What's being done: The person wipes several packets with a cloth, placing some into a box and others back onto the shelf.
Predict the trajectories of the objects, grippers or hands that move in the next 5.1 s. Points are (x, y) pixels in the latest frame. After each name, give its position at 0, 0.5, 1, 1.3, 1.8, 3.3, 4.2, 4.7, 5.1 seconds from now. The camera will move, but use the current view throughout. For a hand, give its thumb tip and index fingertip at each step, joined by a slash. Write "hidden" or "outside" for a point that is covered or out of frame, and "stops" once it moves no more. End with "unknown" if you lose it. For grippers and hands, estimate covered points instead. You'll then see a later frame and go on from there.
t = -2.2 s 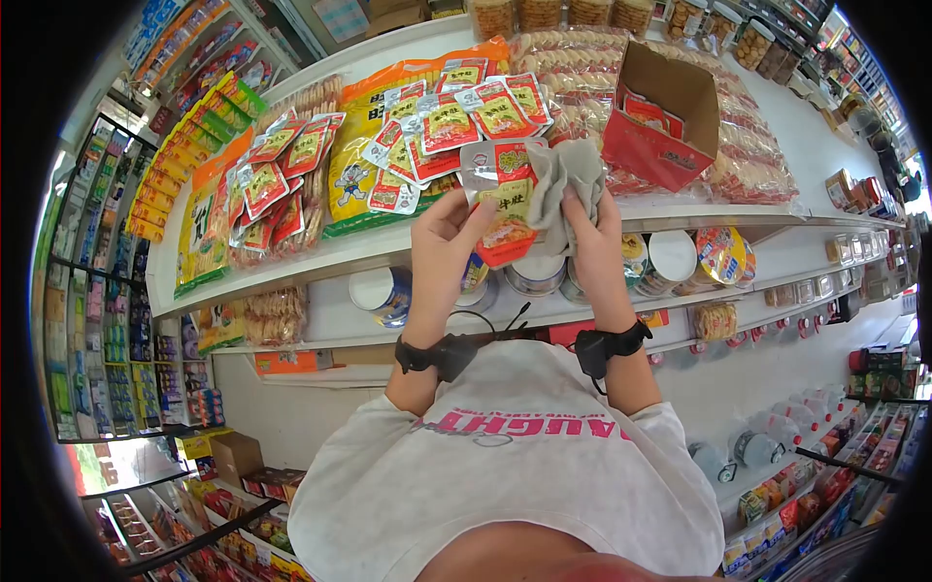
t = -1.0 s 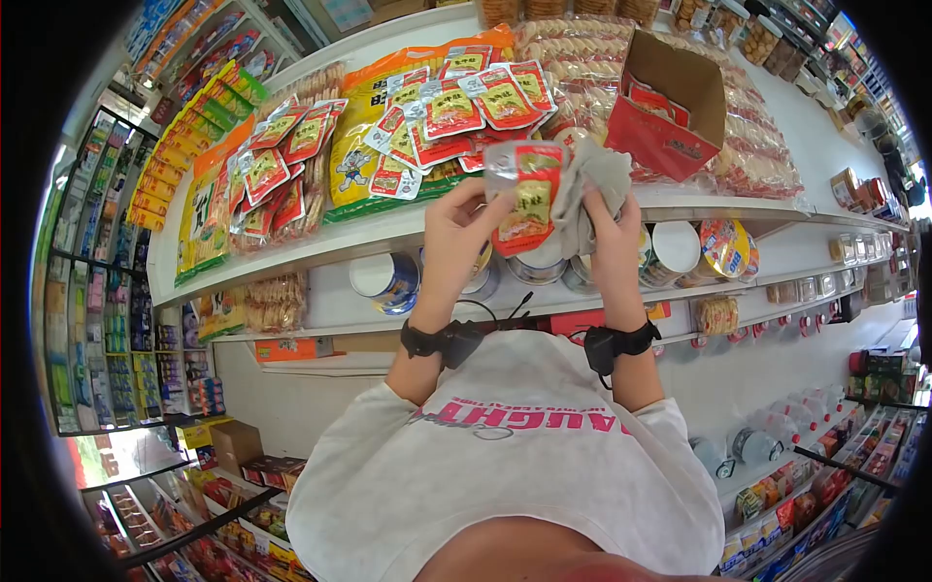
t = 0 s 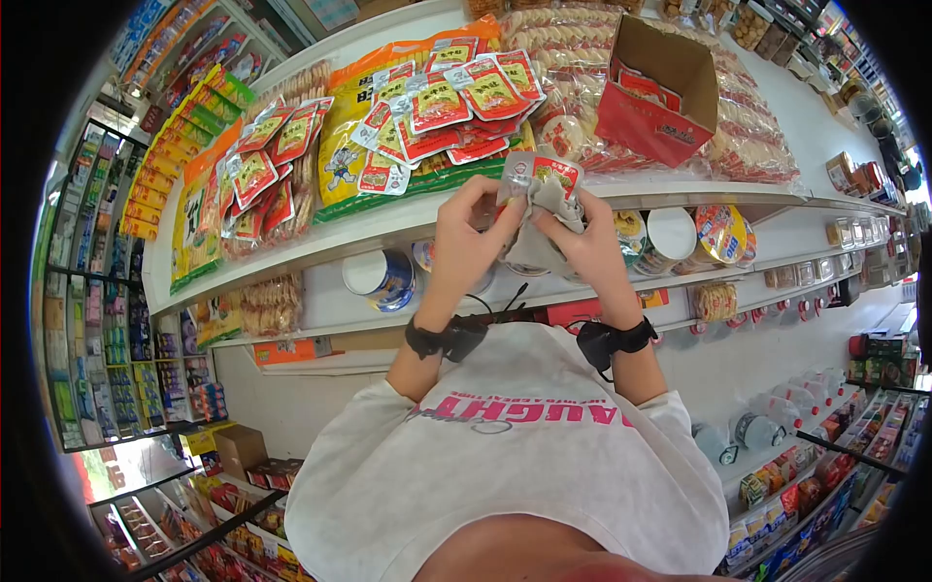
grey cloth: (545, 221) (537, 222) (586, 179) (539, 199) (577, 194) (560, 201) (496, 166) (431, 211) (539, 132)
red and silver snack packet: (540, 183) (525, 189) (470, 162) (467, 171) (471, 141) (514, 148) (490, 233) (447, 172) (494, 207)
left hand: (521, 207)/(510, 196) (506, 202)/(502, 200) (445, 174)/(433, 159) (459, 177)/(435, 158) (484, 193)/(433, 149) (498, 194)/(509, 186) (458, 220)/(489, 208) (386, 202)/(430, 168) (465, 194)/(495, 192)
right hand: (535, 218)/(539, 194) (533, 212)/(540, 196) (623, 171)/(592, 158) (518, 204)/(520, 183) (576, 174)/(557, 167) (543, 202)/(546, 195) (486, 183)/(505, 124) (425, 228)/(419, 174) (549, 125)/(544, 116)

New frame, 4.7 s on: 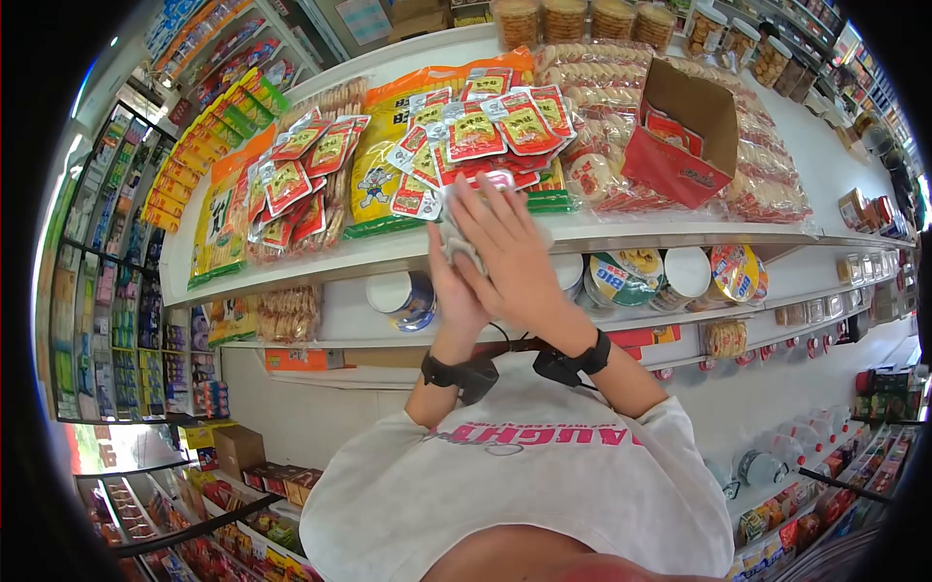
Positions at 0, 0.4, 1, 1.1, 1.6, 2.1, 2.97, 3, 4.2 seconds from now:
grey cloth: (469, 240) (572, 172) (582, 196) (592, 192) (433, 236) (421, 260) (507, 260) (512, 252) (638, 203)
red and silver snack packet: (484, 204) (527, 241) (522, 220) (529, 212) (452, 220) (389, 229) (448, 211) (461, 201) (498, 189)
left hand: (425, 228)/(467, 198) (501, 227)/(528, 226) (487, 213)/(474, 182) (497, 220)/(472, 177) (385, 231)/(430, 171) (337, 232)/(384, 179) (381, 195)/(434, 165) (384, 195)/(433, 169) (487, 230)/(449, 180)
right hand: (461, 256)/(459, 204) (582, 166)/(576, 156) (547, 205)/(550, 193) (551, 203)/(558, 188) (448, 289)/(410, 234) (436, 309)/(409, 277) (503, 230)/(499, 225) (510, 224)/(506, 218) (632, 214)/(652, 197)

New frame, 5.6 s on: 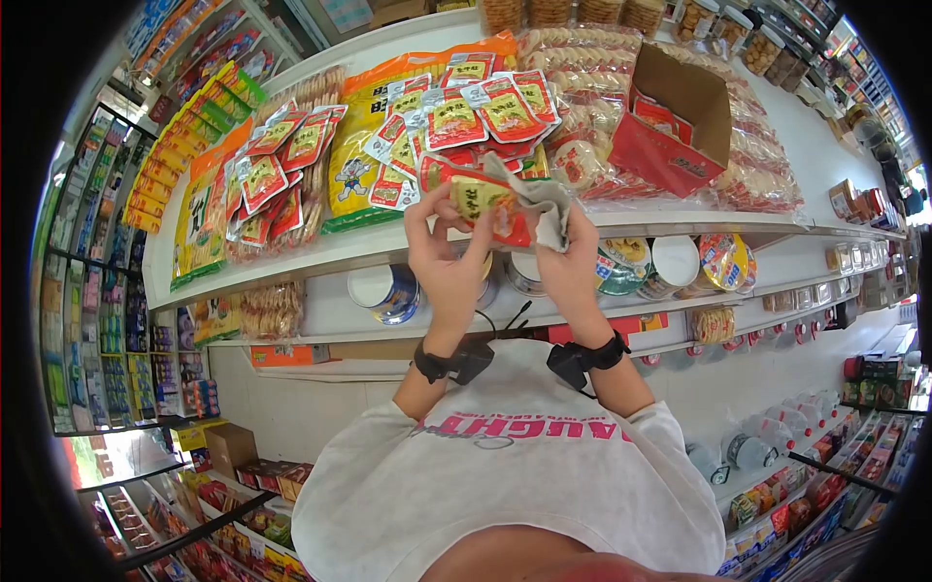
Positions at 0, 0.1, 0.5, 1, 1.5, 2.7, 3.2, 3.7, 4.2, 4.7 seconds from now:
grey cloth: (539, 201) (553, 199) (477, 241) (493, 225) (525, 224) (537, 201) (578, 194) (549, 212) (579, 182) (569, 194)
red and silver snack packet: (478, 201) (489, 192) (444, 183) (427, 195) (444, 193) (509, 228) (523, 235) (494, 197) (526, 247) (518, 236)
left hand: (487, 216)/(454, 188) (481, 214)/(457, 196) (406, 206)/(450, 184) (411, 202)/(430, 176) (429, 203)/(445, 190) (501, 225)/(492, 211) (521, 241)/(512, 224) (502, 216)/(478, 180) (510, 230)/(514, 231) (506, 238)/(503, 221)
right hand: (532, 224)/(533, 192) (542, 221)/(549, 181) (506, 278)/(456, 233) (487, 241)/(479, 205) (525, 222)/(527, 204) (541, 210)/(548, 183) (575, 194)/(565, 182) (539, 216)/(535, 191) (571, 189)/(572, 166) (560, 198)/(561, 175)

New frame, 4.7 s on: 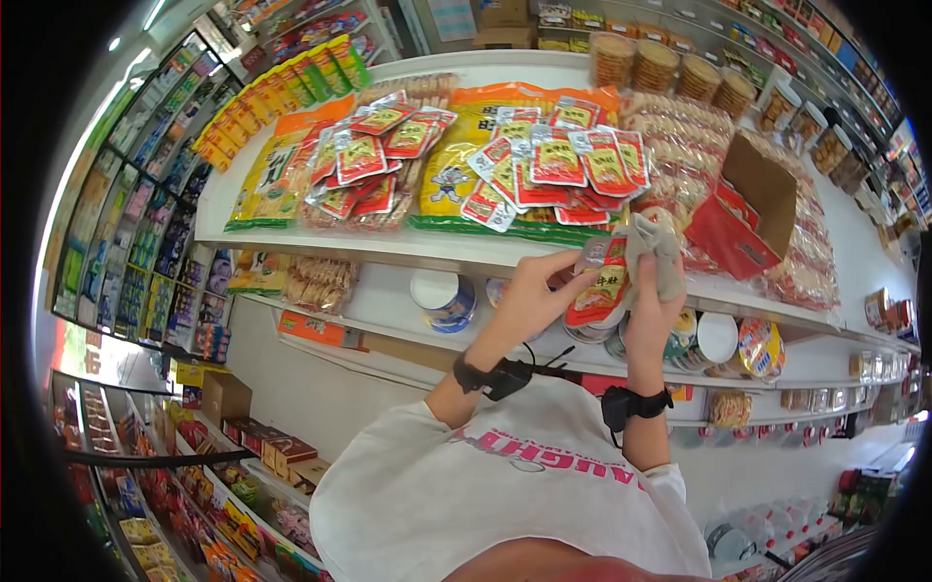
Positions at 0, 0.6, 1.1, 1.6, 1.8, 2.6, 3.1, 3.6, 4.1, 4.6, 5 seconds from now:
grey cloth: (654, 255) (643, 263) (633, 256) (621, 254) (601, 244) (587, 247) (565, 254) (597, 256) (615, 254) (624, 258) (631, 260)
red and silver snack packet: (601, 279) (601, 282) (572, 237) (557, 230) (534, 229) (523, 215) (539, 214) (562, 212) (562, 209) (631, 261) (572, 216)
left hand: (590, 279)/(589, 263) (588, 283)/(590, 260) (591, 261)/(581, 235) (553, 248)/(545, 231) (522, 247)/(513, 228) (539, 259)/(527, 227) (532, 262)/(525, 226) (543, 256)/(540, 233) (531, 248)/(532, 230) (572, 283)/(592, 263) (541, 253)/(545, 236)
right hand: (646, 255)/(650, 236) (639, 263)/(631, 252) (617, 264)/(623, 242) (600, 264)/(610, 246) (577, 251)/(584, 232) (567, 255)/(579, 244) (562, 277)/(573, 245) (581, 270)/(602, 247) (601, 255)/(604, 240) (606, 265)/(614, 254) (627, 252)/(626, 236)

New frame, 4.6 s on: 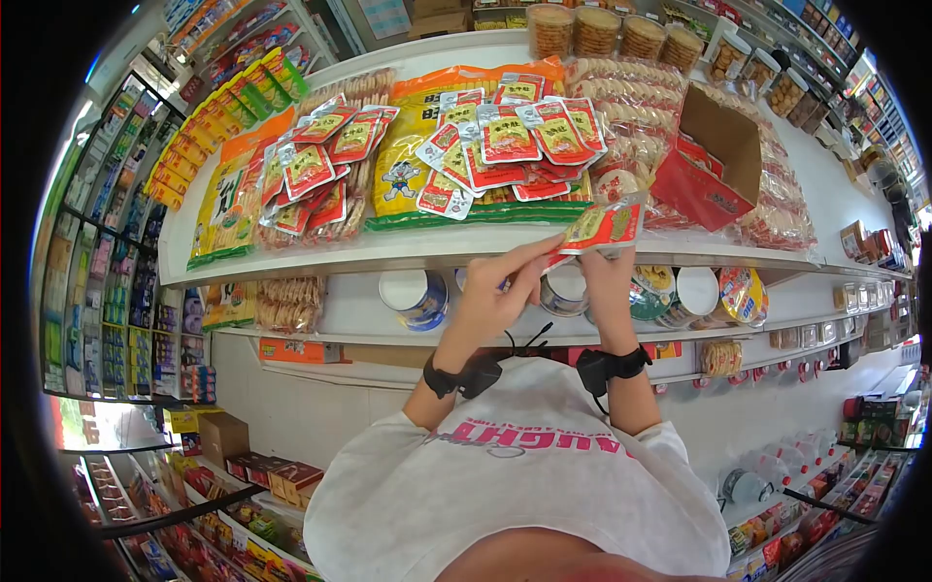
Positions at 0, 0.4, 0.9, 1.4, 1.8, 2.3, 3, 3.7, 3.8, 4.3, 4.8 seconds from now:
grey cloth: (592, 226) (600, 227) (595, 226) (595, 232) (611, 233) (594, 231) (594, 242) (476, 211) (443, 209) (383, 162) (369, 166)
red and silver snack packet: (600, 228) (535, 192) (543, 194) (557, 209) (560, 204) (542, 197) (559, 210) (401, 207) (370, 221) (327, 167) (335, 156)
left hand: (542, 261)/(559, 237) (504, 235)/(507, 217) (501, 237)/(509, 220) (512, 247)/(520, 228) (519, 247)/(524, 228) (503, 237)/(511, 221) (518, 246)/(526, 230) (414, 248)/(422, 244) (392, 255)/(402, 250) (334, 242)/(337, 226) (338, 263)/(339, 244)
right hand: (574, 236)/(580, 223) (594, 219)/(590, 203) (586, 224)/(586, 203) (569, 245)/(581, 225) (581, 240)/(606, 223) (573, 239)/(573, 223) (577, 249)/(582, 237) (459, 232)/(463, 214) (429, 236)/(433, 218) (366, 171)/(378, 152) (352, 167)/(364, 151)

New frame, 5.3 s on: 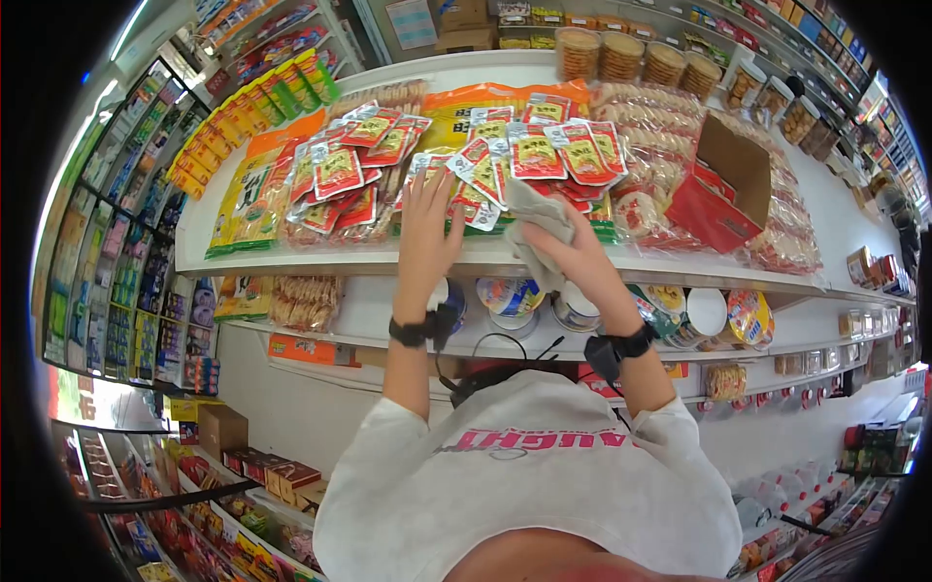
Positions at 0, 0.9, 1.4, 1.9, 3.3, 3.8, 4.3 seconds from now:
grey cloth: (539, 226) (624, 282) (639, 293) (737, 282) (708, 225) (779, 305) (722, 293)
red and silver snack packet: (427, 175) (285, 148) (336, 151) (374, 154) stops
red cardboard box: (718, 185) (718, 185) (718, 185) (718, 185) (720, 232) (729, 199) (735, 196)
red and silver snack packet: hidden hidden hidden hidden hidden (765, 255) (678, 258)
left hand: (454, 205)/(450, 173) (315, 161)/(302, 155) (360, 160)/(341, 148) (455, 178)/(450, 159) (680, 279)/(680, 270) (707, 258)/(698, 192) (669, 279)/(667, 260)
right hand: (527, 230)/(530, 205) (621, 280)/(620, 265) (637, 290)/(633, 273) (723, 280)/(743, 266) (722, 240)/(734, 196) (771, 295)/(796, 283) (716, 290)/(713, 275)

